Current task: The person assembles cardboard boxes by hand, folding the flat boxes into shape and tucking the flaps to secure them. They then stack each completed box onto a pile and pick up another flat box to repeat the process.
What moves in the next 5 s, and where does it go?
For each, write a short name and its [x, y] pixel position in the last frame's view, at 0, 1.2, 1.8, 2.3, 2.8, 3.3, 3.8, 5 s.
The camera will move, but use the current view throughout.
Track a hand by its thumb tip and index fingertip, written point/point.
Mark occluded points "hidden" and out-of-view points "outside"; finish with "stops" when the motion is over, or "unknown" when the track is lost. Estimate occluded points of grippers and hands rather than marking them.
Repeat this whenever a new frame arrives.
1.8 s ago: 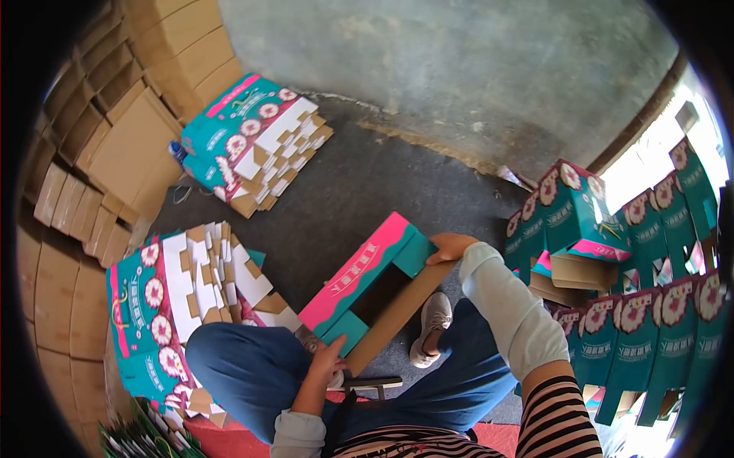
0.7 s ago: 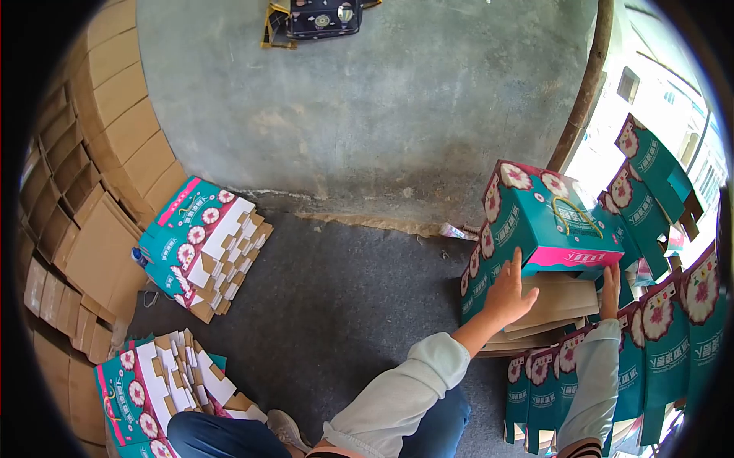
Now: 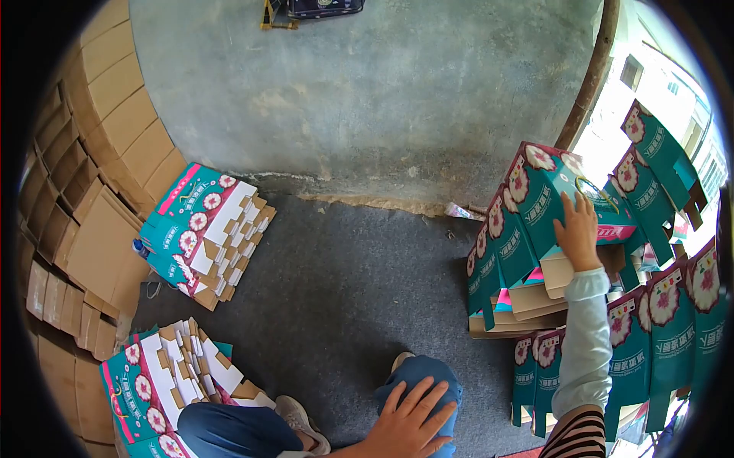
teal and pink cardboard box: [143, 395] [143, 395] [143, 395] [143, 395] [149, 414] [151, 417] [145, 415] [140, 320]
left hand: [446, 439]/[454, 404] [439, 423]/[434, 393] outside outside [187, 437]/[164, 429] [188, 436]/[170, 425] [173, 436]/[157, 426] [124, 387]/[118, 353]
right hand: [562, 219]/[567, 192] [337, 343]/[313, 319] [256, 382]/[259, 394] [267, 373]/[271, 370] [270, 379]/[273, 375] [276, 382]/[279, 378] [297, 390]/[298, 391] [116, 345]/[115, 323]

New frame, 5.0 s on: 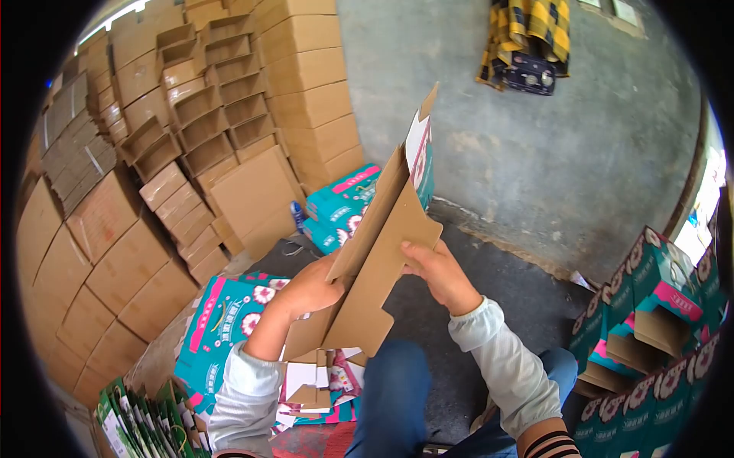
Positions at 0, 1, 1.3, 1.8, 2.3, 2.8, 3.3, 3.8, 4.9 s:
teal and pink cardboard box: [378, 246] [486, 328] [482, 328] [487, 323] [491, 318] [494, 321] [478, 322] [469, 322] [469, 323]
left hand: [343, 285]/[349, 258] [451, 377]/[473, 351] [467, 381]/[479, 348] [478, 380]/[478, 353] [487, 369]/[478, 344] [508, 383]/[503, 355] [448, 383]/[461, 362] [459, 362]/[449, 344] [469, 363]/[463, 342]
right hand: [406, 242]/[395, 230] [515, 278]/[512, 283] [505, 286]/[506, 291] [512, 281]/[513, 287] [517, 284]/[517, 289] [518, 286]/[518, 287] [533, 294]/[533, 287] [522, 285]/[514, 295] [498, 336]/[489, 313]

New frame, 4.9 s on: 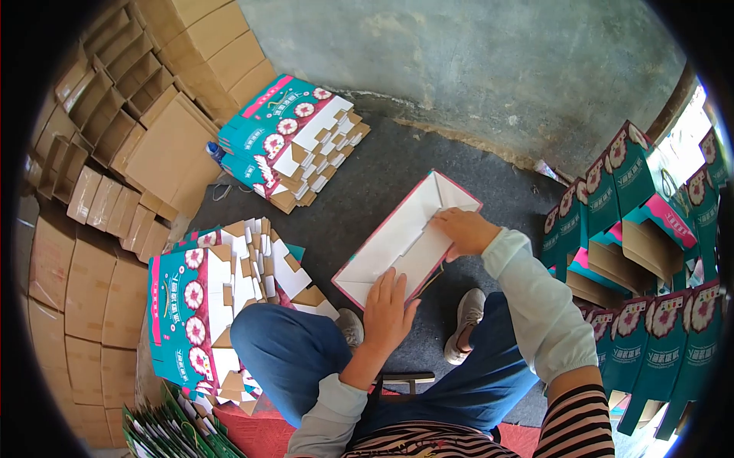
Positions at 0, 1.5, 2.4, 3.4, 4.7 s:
teal and pink cardboard box: [407, 243] [399, 252] [408, 262] stops
left hand: [413, 300]/[399, 274] [326, 303]/[333, 294] [372, 292]/[359, 284] [348, 295]/[350, 295] [375, 307]/[367, 295]
right hand: [449, 254]/[433, 226] [470, 208]/[460, 207] [450, 203]/[451, 206] [453, 249]/[445, 219] [456, 254]/[469, 248]

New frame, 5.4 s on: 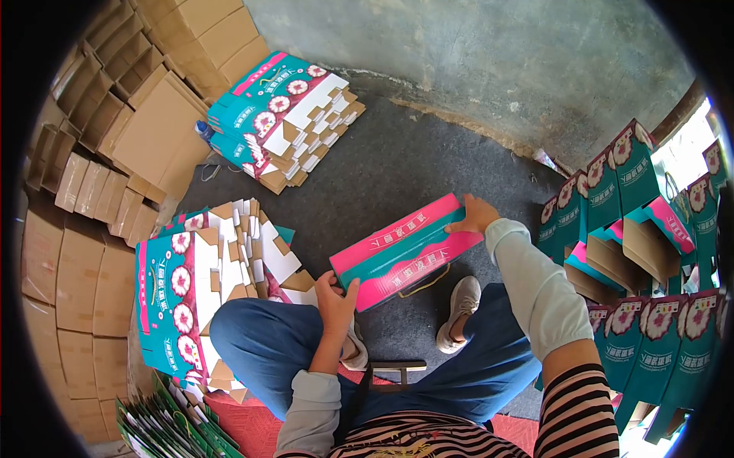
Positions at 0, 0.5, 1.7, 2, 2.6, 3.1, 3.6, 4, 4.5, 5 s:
teal and pink cardboard box: [405, 252] [399, 251] [685, 182] [680, 188] [674, 167] stops
left hand: [350, 278]/[333, 271] [365, 288]/[350, 283] [676, 208]/[677, 160] [652, 227]/[665, 174] [296, 316]/[264, 280] [266, 334]/[236, 313] [219, 372]/[212, 379] [211, 377]/[215, 381] [215, 369]/[220, 366] [207, 358]/[214, 362]

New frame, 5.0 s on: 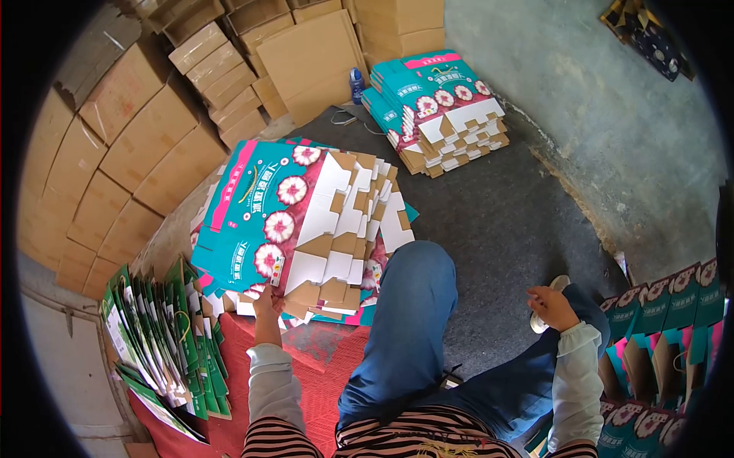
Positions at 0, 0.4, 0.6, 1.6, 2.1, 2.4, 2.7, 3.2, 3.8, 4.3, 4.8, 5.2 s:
teal and pink cardboard box: [273, 218] [273, 217] [273, 213] [521, 178] [566, 292] [554, 309] [552, 292] [530, 254] [549, 252] [541, 256] stops
left hand: [267, 282]/[272, 291] [263, 282]/[268, 289] [263, 271]/[266, 274] [423, 291]/[427, 248] [485, 326]/[476, 315] [545, 332]/[531, 275] [582, 304]/[568, 245] [551, 159]/[531, 144] [428, 322]/[432, 319] [465, 337]/[454, 320] [438, 318]/[442, 314] [405, 314]/[402, 315]
right hand: [531, 304]/[530, 294] [530, 306]/[529, 295] [531, 309]/[531, 297] [635, 247]/[616, 224] [628, 268]/[607, 256] [594, 273]/[579, 270] [583, 273]/[570, 270] [588, 252]/[582, 241] [575, 284]/[565, 272] [596, 283]/[576, 266] [591, 280]/[572, 264] [590, 281]/[574, 261]

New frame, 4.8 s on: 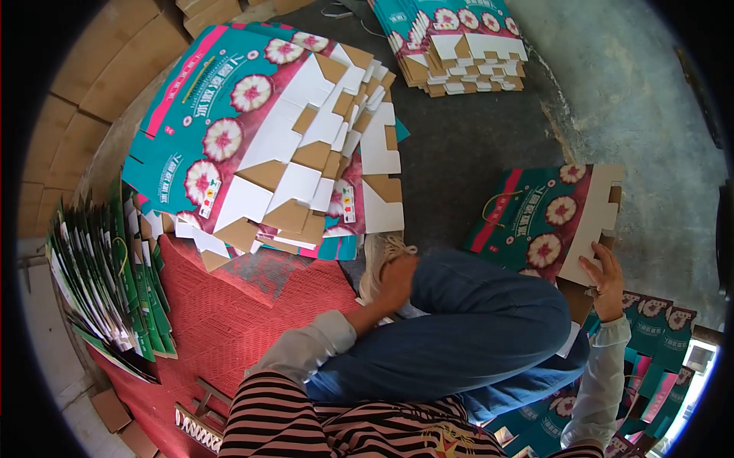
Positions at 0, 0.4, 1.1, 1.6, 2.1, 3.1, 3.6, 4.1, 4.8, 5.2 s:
teal and pink cardboard box: [550, 231] [554, 235] [554, 231] [560, 247] [569, 252] [571, 261] [557, 249] [568, 258] [565, 253] [566, 246]
left hand: [415, 268]/[419, 262] [381, 264]/[374, 260] [397, 295]/[395, 267] [575, 347]/[596, 268] [573, 255]/[553, 229] [539, 266]/[571, 228] [533, 264]/[563, 227] [538, 272]/[558, 229] [537, 267]/[546, 231] [534, 273]/[542, 239]
right hand: [594, 282]/[585, 259] [594, 283]/[589, 258] [593, 275]/[591, 256] [591, 275]/[593, 255] [575, 262]/[579, 245] [593, 254]/[584, 257] [587, 239]/[583, 236] [537, 356]/[545, 352] [538, 340]/[542, 336] [555, 297]/[562, 287]

